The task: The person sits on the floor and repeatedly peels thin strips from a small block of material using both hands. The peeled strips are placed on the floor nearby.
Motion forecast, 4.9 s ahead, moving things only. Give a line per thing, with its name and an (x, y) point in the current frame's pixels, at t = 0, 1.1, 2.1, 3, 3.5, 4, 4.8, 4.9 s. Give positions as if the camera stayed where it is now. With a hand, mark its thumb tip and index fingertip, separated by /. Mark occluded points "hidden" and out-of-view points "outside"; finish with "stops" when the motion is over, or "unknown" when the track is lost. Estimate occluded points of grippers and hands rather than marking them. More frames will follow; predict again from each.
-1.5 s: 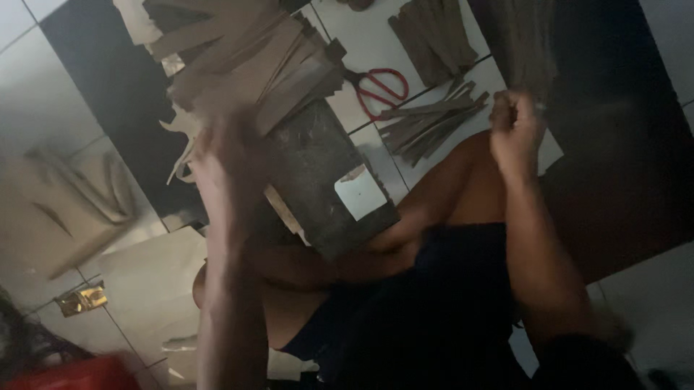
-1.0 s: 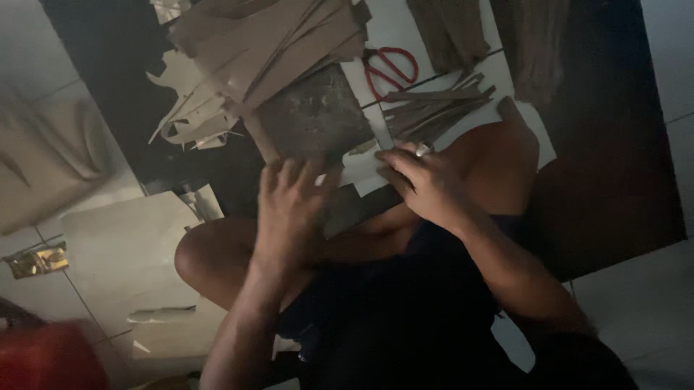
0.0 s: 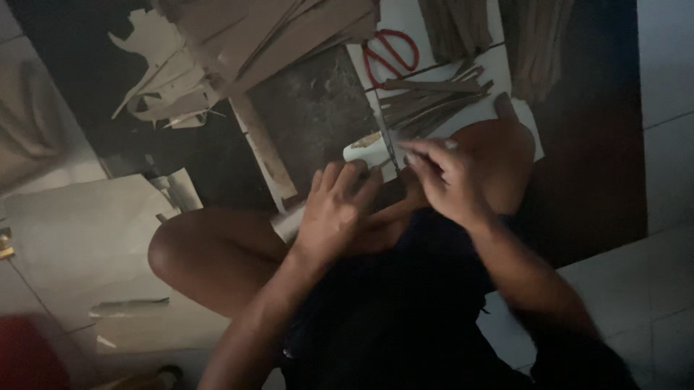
brown strip with white backing: (298, 217) (389, 171) (402, 167) (466, 138) (367, 175) (312, 193) (311, 197) (312, 203)
left hand: (375, 203)/(378, 171) (372, 197)/(384, 175) (378, 192)/(389, 177) (383, 193)/(393, 173) (365, 186)/(378, 157) (361, 190)/(370, 168) (356, 204)/(373, 179) (358, 203)/(375, 178)
right hand: (407, 158)/(402, 149) (405, 137)/(400, 141) (409, 122)/(410, 130) (527, 111)/(525, 108) (395, 216)/(397, 195) (396, 179)/(384, 160) (395, 182)/(386, 175) (404, 174)/(392, 166)

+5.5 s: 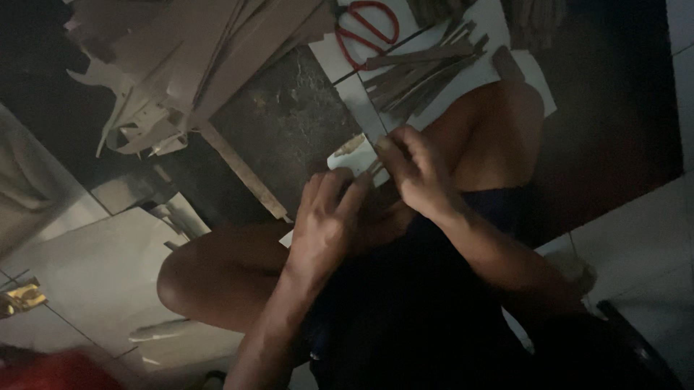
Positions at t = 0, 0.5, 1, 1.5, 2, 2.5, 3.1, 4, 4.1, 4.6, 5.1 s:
brown strip with white backing: (352, 186) (371, 177) (378, 175) (383, 173) (386, 168) (386, 166) (385, 166) (446, 84) (441, 78) hidden hidden
left hand: (360, 203)/(367, 177) (358, 205)/(370, 179) (355, 199)/(370, 179) (356, 200)/(372, 178) (365, 205)/(374, 180) (365, 203)/(375, 181) (367, 202)/(379, 182) (367, 195)/(374, 182) (365, 196)/(372, 181) (252, 75)/(238, 40) (217, 60)/(199, 31)
right hand: (384, 144)/(379, 149) (387, 143)/(381, 147) (387, 132)/(387, 143) (388, 125)/(390, 131) (387, 120)/(388, 129) (384, 117)/(387, 128) (378, 114)/(384, 121) (477, 58)/(475, 54) (473, 60)/(475, 53) (478, 87)/(477, 85) (476, 102)/(472, 89)

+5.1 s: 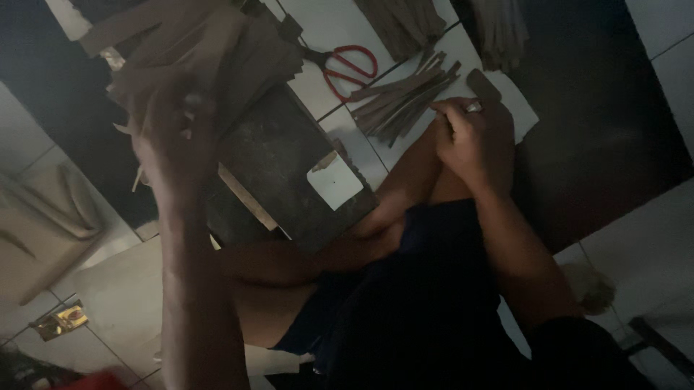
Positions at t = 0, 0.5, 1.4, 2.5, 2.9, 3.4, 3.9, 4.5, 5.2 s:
brown strip with white backing: hidden (312, 194) (285, 226) (348, 185) (356, 179) (367, 176) (374, 164) (334, 220) (288, 228)
left hand: (203, 100)/(187, 81) (292, 218)/(297, 194) (325, 216)/(330, 193) (339, 212)/(344, 193) (342, 210)/(343, 191) (340, 210)/(347, 189) (354, 211)/(350, 190) (326, 197)/(330, 179) (332, 216)/(329, 197)
right hand: (439, 114)/(433, 102) (386, 164)/(378, 146) (360, 185)/(349, 183) (362, 152)/(366, 160) (371, 140)/(374, 142) (377, 129)/(379, 129) (393, 112)/(398, 114) (359, 290)/(361, 276) (355, 196)/(340, 189)

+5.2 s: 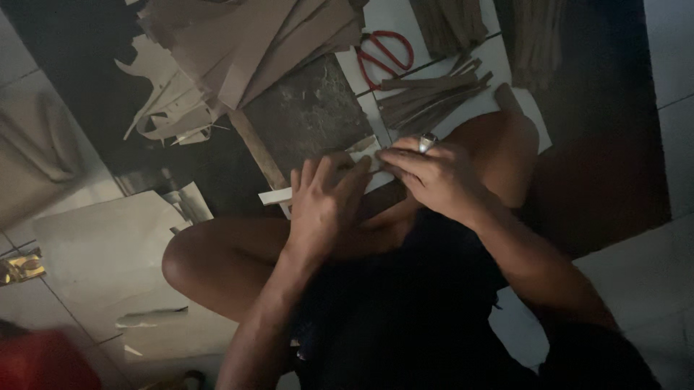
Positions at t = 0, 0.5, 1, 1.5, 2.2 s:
brown strip with white backing: (314, 185) (310, 191) (336, 199) (379, 170) (383, 173)
left hand: (363, 182)/(367, 160) (361, 197)/(372, 170) (375, 192)/(376, 162) (359, 193)/(376, 169) (360, 195)/(375, 172)
right hand: (392, 166)/(381, 154) (392, 167)/(385, 165) (388, 151)/(387, 151) (393, 145)/(391, 150) (390, 137)/(390, 144)

